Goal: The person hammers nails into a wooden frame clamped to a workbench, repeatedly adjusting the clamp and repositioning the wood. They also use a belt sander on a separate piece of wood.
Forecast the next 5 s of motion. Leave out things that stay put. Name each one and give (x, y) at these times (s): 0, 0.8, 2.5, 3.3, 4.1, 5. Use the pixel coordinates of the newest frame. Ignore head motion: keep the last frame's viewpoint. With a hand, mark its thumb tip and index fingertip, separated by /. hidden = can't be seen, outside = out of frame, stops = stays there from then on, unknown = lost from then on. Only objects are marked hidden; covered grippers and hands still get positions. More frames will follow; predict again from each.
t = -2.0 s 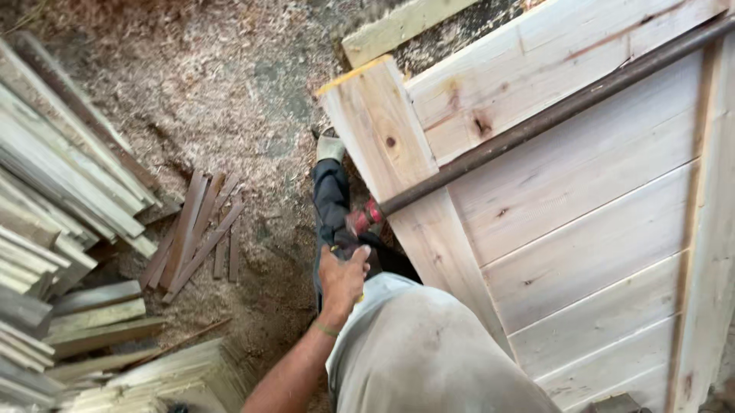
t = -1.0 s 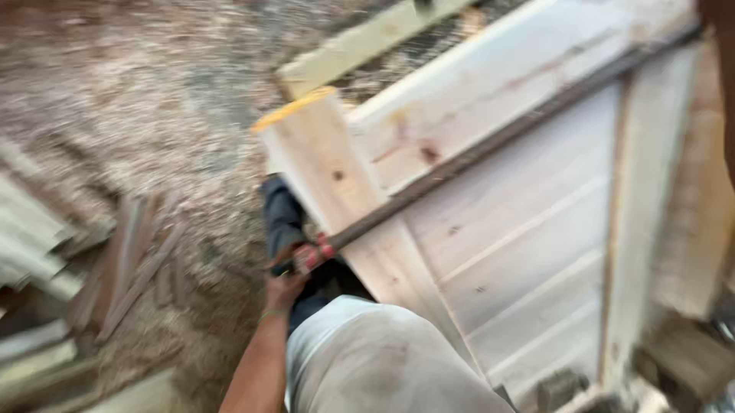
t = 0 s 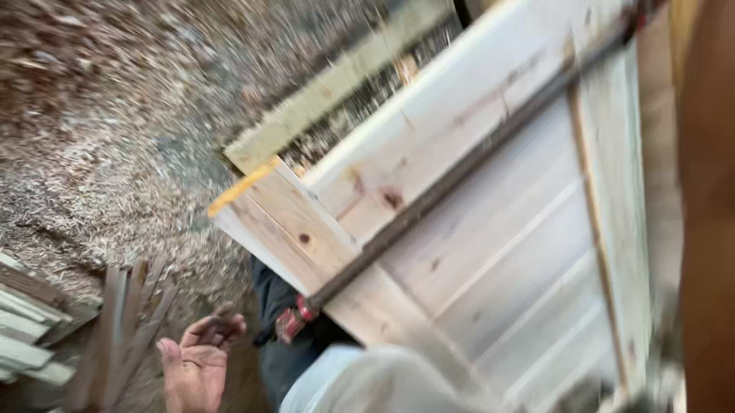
pipe clamp with red jaw and yellow crank: (459, 172) (376, 219) hidden hidden (420, 330) (420, 330)
claw hammer: (462, 11) (323, 157) (431, 348) stops
wooden three-compartment nail box: hidden hidden hidden (507, 322) (488, 273) (479, 269)
left hand: (177, 332)/(223, 309) (290, 354)/(295, 343) (396, 322)/(395, 302) (405, 350)/(415, 322) (390, 356)/(390, 334) (471, 312)/(495, 317)
right hand: (546, 27)/(552, 17) (459, 213)/(447, 189) (504, 406)/(507, 396) (507, 335)/(515, 333) (508, 303)/(508, 301) (514, 367)/(511, 362)

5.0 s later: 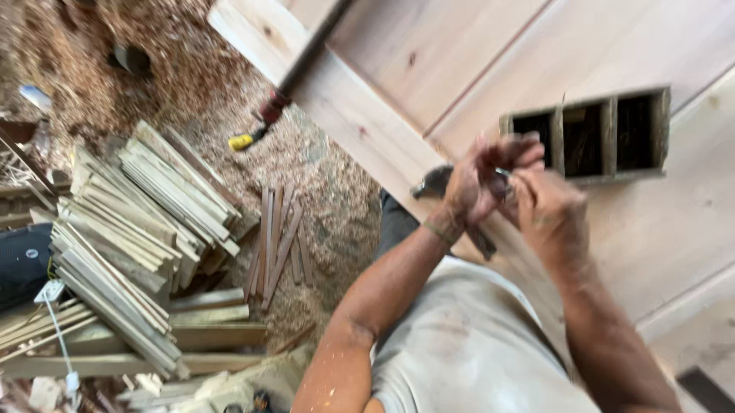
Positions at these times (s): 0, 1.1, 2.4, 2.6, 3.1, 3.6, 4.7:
claw hammer: (442, 189) (451, 196) (439, 202) (439, 202) (439, 202) (455, 225) (335, 63)
handful of nails: (503, 174) (369, 194) (432, 248) (438, 220) (429, 228) (266, 75) (316, 59)
left hand: (477, 133)/(521, 140) (373, 176)/(378, 181) (434, 229)/(454, 233) (427, 199)/(456, 202) (439, 227)/(441, 219) (281, 73)/(284, 70) (323, 58)/(328, 52)
right hand: (518, 173)/(518, 171) (475, 197)/(482, 191) (495, 178)/(501, 177) (476, 199)/(481, 198) (447, 219)/(455, 206) (445, 252)/(458, 246) (308, 91)/(320, 101)

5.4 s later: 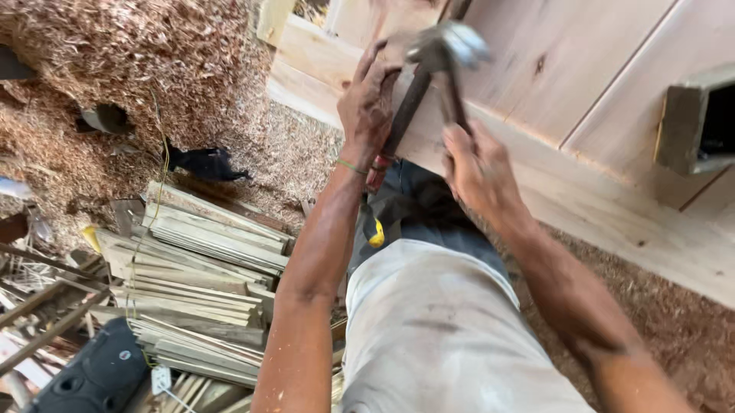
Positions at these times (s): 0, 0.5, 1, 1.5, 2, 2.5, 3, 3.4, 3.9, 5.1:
claw hammer: (450, 80) (455, 70) (489, 111) (432, 115) (403, 56) (368, 55) (374, 31) (365, 46) (356, 19) outside
handful of nails: (385, 78) (321, 133) (334, 137) (313, 72) (340, 49) (346, 51) (346, 48) (348, 48) (348, 41) (390, 320)
left hand: (387, 70)/(392, 65) (321, 125)/(317, 108) (326, 123)/(324, 115) (328, 65)/(327, 61) (352, 39)/(349, 31) (354, 37)/(355, 28) (359, 37)/(354, 27) (356, 39)/(353, 30) (348, 29)/(347, 20) (364, 306)/(375, 307)
right hand: (458, 137)/(454, 147) (450, 135)/(444, 149) (448, 154)/(441, 166) (438, 152)/(451, 169) (409, 112)/(422, 131) (379, 92)/(405, 99) (387, 91)/(411, 106) (386, 83)/(418, 96) (399, 70)/(419, 86) (410, 22)/(438, 27)

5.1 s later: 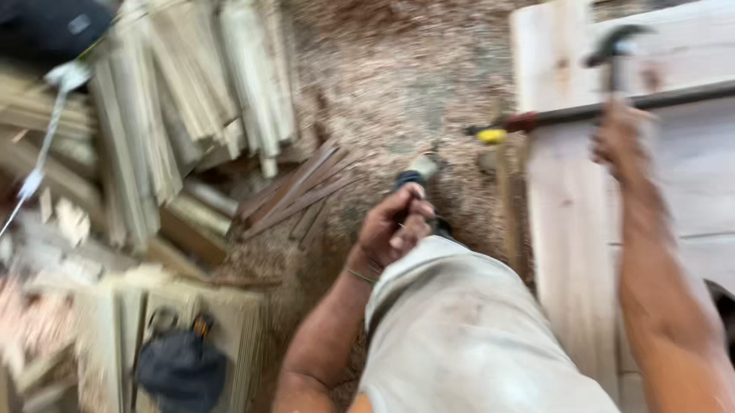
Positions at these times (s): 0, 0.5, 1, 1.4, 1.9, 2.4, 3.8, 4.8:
claw hammer: (614, 69) (565, 272) hidden hidden hidden hidden hidden hidden
handful of nails: (404, 218) (333, 348) outside outside outside (189, 399) hidden hidden
hand saw: hidden hidden outside outside outside outside (185, 354) (185, 354)
electric fan on wooden stand: hidden hidden outside outside hidden hidden outside (102, 348)
left hand: (399, 190)/(414, 194) (312, 323)/(323, 337) outside/(196, 409) outside outside (181, 395)/(176, 389) outside outside
right hand: (610, 95)/(606, 122) (570, 222)/(592, 227) (312, 253)/(314, 248) (115, 381)/(115, 377) unknown

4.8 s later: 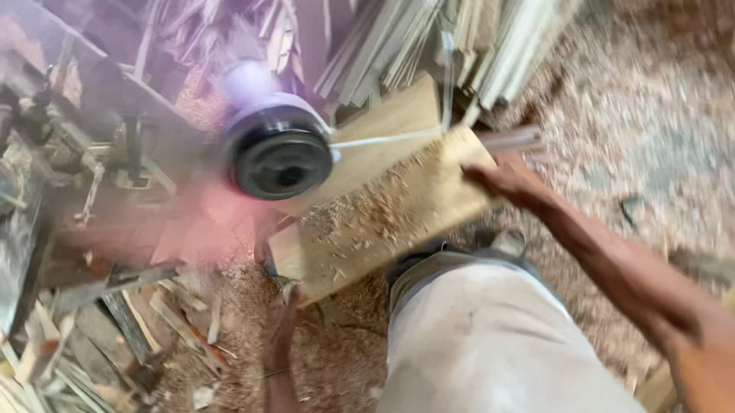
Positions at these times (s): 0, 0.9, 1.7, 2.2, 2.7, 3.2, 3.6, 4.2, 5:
electric fan on wooden stand: (327, 178) (399, 187) outside outside outside outside outside outside outside
white power cord with switch and plug: (443, 120) (531, 97) (411, 25) (411, 25) (411, 25) hidden hidden hidden outside
left hand: (296, 284)/(299, 278) (338, 215)/(340, 188) (511, 20)/outside outside outside outside outside unknown
right hand: (466, 161)/(464, 157) (525, 100)/(522, 105) outside/(732, 78) outside outside outside outside outside outside

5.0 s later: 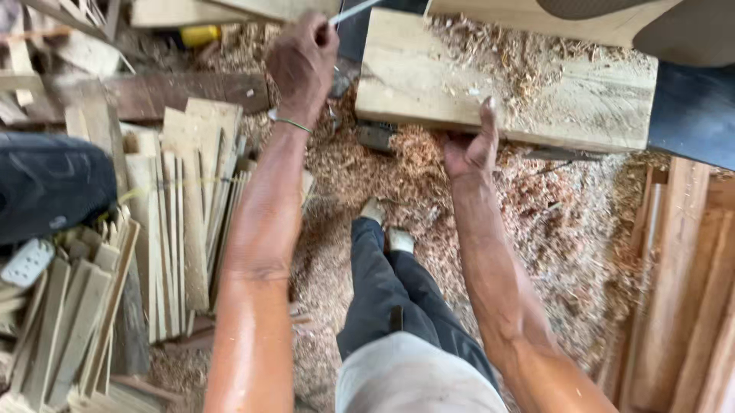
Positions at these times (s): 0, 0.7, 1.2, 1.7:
electric fan on wooden stand: (517, 52) (578, 12) (617, 14) (359, 147)
white power cord with switch and plug: (350, 11) (354, 39) (333, 218) (287, 234)
left hand: (332, 22)/(327, 26) (315, 58)/(324, 55) (322, 252)/(322, 241) (243, 311)/(255, 291)
right hand: (482, 100)/(474, 97) (481, 61)/(466, 71) (465, 74)/(450, 73) (281, 258)/(279, 269)

